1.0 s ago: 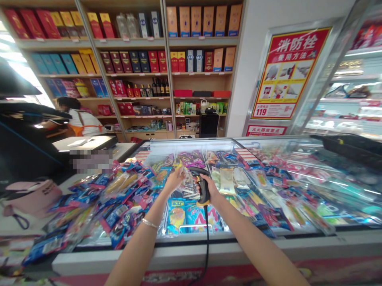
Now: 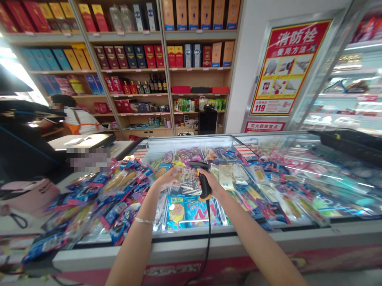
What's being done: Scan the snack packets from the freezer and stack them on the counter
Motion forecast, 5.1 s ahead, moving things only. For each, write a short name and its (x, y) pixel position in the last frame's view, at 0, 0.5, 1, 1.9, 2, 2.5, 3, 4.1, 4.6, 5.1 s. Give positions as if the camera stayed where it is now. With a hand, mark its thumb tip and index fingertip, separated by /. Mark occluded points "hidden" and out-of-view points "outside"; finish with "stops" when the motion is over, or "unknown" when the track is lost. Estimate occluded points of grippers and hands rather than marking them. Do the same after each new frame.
black and yellow barcode scanner: (203, 178) (195, 175) (193, 180) (173, 178) (164, 178) (155, 188) (156, 187) (298, 183) (307, 193) (299, 194)
clear packet with yellow snack: (178, 169) (168, 169) (171, 172) (123, 157) (117, 164) (106, 172) (104, 174) hidden hidden hidden
clear packet with yellow snack: hidden hidden hidden hidden hidden hidden hidden hidden (259, 175) (252, 175)
left hand: (180, 180)/(180, 173) (166, 159)/(159, 159) (172, 161)/(170, 163) (115, 157)/(113, 159) (105, 163)/(102, 164) (108, 174)/(106, 170) (106, 176)/(106, 170) (236, 164)/(234, 158) (267, 182)/(265, 176) (254, 183)/(248, 170)
right hand: (197, 169)/(195, 172) (195, 185)/(199, 187) (193, 189)/(198, 191) (165, 171)/(164, 173) (157, 171)/(154, 175) (150, 180)/(146, 181) (151, 179)/(147, 181) (290, 172)/(291, 176) (298, 182)/(301, 187) (289, 182)/(291, 185)

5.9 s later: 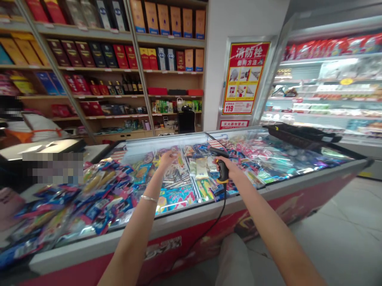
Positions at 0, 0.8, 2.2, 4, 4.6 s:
black and yellow barcode scanner: (222, 166) (178, 174) (177, 175) (178, 173) (177, 170)
clear packet with yellow snack: (188, 162) (149, 162) (155, 162) hidden (148, 155)
right hand: (215, 159)/(216, 160) (172, 169)/(173, 173) (170, 173)/(171, 176) (171, 171)/(173, 176) (170, 164)/(170, 167)

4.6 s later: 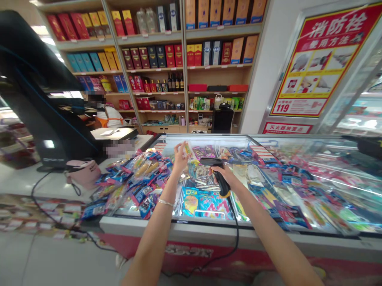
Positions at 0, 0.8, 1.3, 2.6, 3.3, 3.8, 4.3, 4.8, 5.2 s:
black and yellow barcode scanner: (218, 175) (175, 175) (175, 177) (190, 169) (297, 185) (335, 200) (332, 200) (329, 199) (295, 186)
clear packet with yellow snack: (188, 151) (142, 153) (141, 153) hidden hidden hidden hidden hidden hidden
blue and pink snack packet: hidden hidden hidden hidden hidden hidden (287, 176) (278, 175) (234, 162)
left hand: (188, 155)/(186, 141) (139, 153)/(140, 151) (137, 155)/(138, 152) (137, 149)/(137, 151) (232, 156)/(227, 149) (271, 171)/(269, 163) (288, 183)/(285, 169) (279, 185)/(275, 174) (232, 166)/(234, 157)
right hand: (211, 167)/(210, 169) (171, 166)/(169, 170) (171, 169)/(168, 172) (184, 162)/(183, 165) (289, 172)/(286, 174) (325, 187)/(322, 189) (323, 188)/(322, 191) (319, 188)/(319, 191) (287, 174)/(286, 176)

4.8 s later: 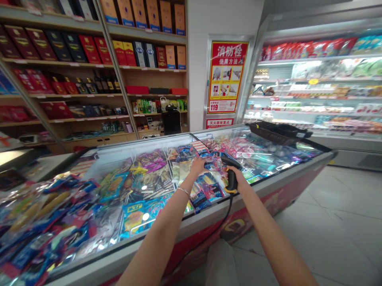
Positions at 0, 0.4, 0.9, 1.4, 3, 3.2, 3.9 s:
black and yellow barcode scanner: (231, 172) (210, 170) (155, 181) (157, 183) (115, 186) (107, 193) (107, 198)
blue and pink snack packet: (208, 164) (170, 163) (127, 172) (130, 174) (36, 189) (35, 191) (40, 188)
left hand: (209, 171)/(206, 163) (169, 168)/(170, 159) (125, 178)/(127, 167) (127, 179)/(131, 168) (34, 192)/(14, 187) (50, 192)/(41, 185) (42, 191)/(36, 183)
right hand: (226, 166)/(226, 168) (205, 163)/(204, 165) (146, 177)/(149, 179) (147, 180)/(150, 182) (105, 180)/(108, 183) (97, 187)/(100, 190) (98, 192)/(100, 194)

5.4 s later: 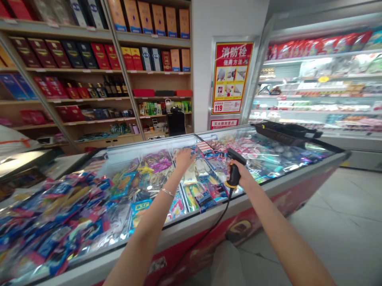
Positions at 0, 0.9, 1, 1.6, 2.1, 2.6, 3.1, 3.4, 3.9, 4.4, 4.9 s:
black and yellow barcode scanner: (235, 168) (237, 171) (236, 171) (193, 176) (165, 183) (167, 184) (167, 185) (166, 186) (143, 181) (121, 192) (121, 200)
blue and pink snack packet: hidden (207, 154) (206, 155) (151, 165) (146, 170) (148, 171) (149, 171) (148, 172) (86, 170) (58, 186) (57, 189)
left hand: (195, 154)/(192, 152) (206, 160)/(203, 149) (204, 161)/(201, 149) (149, 170)/(148, 159) (140, 178)/(144, 164) (140, 180)/(145, 164) (141, 180)/(147, 164) (141, 180)/(147, 165) (84, 179)/(76, 165) (65, 185)/(55, 180) (60, 187)/(61, 182)
right hand: (229, 161)/(229, 163) (231, 165)/(231, 168) (229, 165)/(230, 168) (185, 171)/(187, 171) (157, 180)/(158, 181) (159, 180)/(159, 181) (158, 182)/(159, 183) (157, 182)/(159, 183) (132, 175)/(135, 175) (109, 186)/(112, 189) (110, 194)/(112, 197)

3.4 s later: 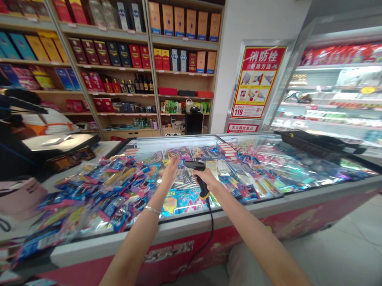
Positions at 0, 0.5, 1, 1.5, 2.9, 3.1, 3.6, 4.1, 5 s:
black and yellow barcode scanner: (201, 177) (185, 168) (163, 175) (161, 183) (250, 170) (263, 174) (265, 181) (252, 178) (235, 183)
blue and pink snack packet: (181, 163) (139, 152) (114, 162) (113, 164) hidden hidden hidden hidden hidden
blue and pink snack packet: hidden hidden hidden hidden hidden hidden (234, 194) (210, 166) (206, 165)
left hand: (174, 169)/(180, 156) (136, 159)/(133, 146) (119, 162)/(111, 157) (116, 163)/(115, 160) (204, 161)/(203, 150) (228, 177)/(225, 166) (234, 202)/(232, 190) (208, 171)/(210, 162) (203, 170)/(204, 160)
right hand: (192, 172)/(194, 173) (176, 162)/(179, 162) (154, 169)/(156, 171) (152, 176)/(154, 178) (239, 162)/(243, 164) (253, 166)/(257, 168) (256, 174)/(259, 176) (245, 169)/(246, 171) (225, 175)/(228, 176)

